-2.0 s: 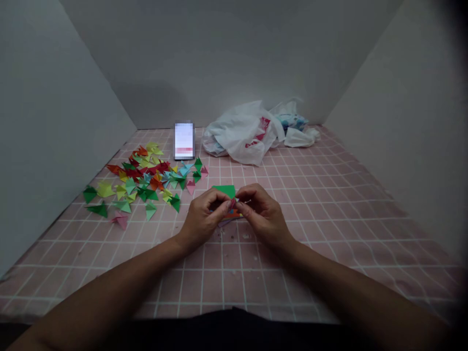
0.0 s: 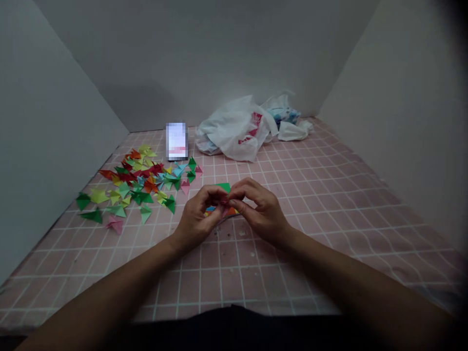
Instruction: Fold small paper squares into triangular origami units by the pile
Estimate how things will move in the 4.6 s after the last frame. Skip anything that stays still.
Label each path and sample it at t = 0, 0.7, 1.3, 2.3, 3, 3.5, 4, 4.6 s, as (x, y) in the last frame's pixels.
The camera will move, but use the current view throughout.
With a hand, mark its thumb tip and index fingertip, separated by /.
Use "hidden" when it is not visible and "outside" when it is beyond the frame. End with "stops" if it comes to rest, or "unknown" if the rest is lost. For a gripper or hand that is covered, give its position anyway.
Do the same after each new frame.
pink origami paper piece: (225, 203) (225, 204) (232, 206) (222, 193) stops
left hand: (226, 206)/(225, 197) (225, 207)/(228, 200) (229, 207)/(231, 207) (221, 199)/(223, 196) (223, 200)/(228, 196) (222, 201)/(229, 197) (222, 199)/(226, 198) (221, 200)/(225, 199)

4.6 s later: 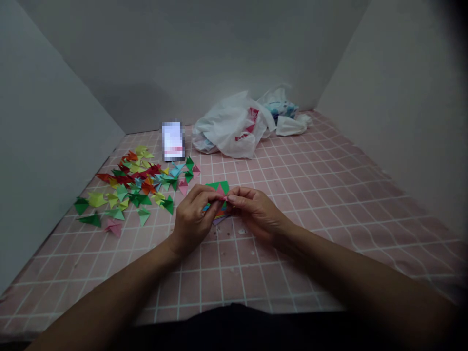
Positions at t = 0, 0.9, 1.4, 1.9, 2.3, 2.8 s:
pink origami paper piece: (222, 194) (221, 201) (222, 203) (223, 206) (214, 198) (90, 214)
left hand: (219, 199)/(223, 198) (223, 201)/(220, 199) (226, 202)/(221, 199) (228, 205)/(223, 202) (215, 195)/(212, 192) (97, 210)/(98, 208)
right hand: (226, 198)/(231, 202) (222, 204)/(226, 206) (222, 203)/(227, 199) (221, 204)/(229, 200) (226, 197)/(229, 189) (224, 202)/(228, 194)

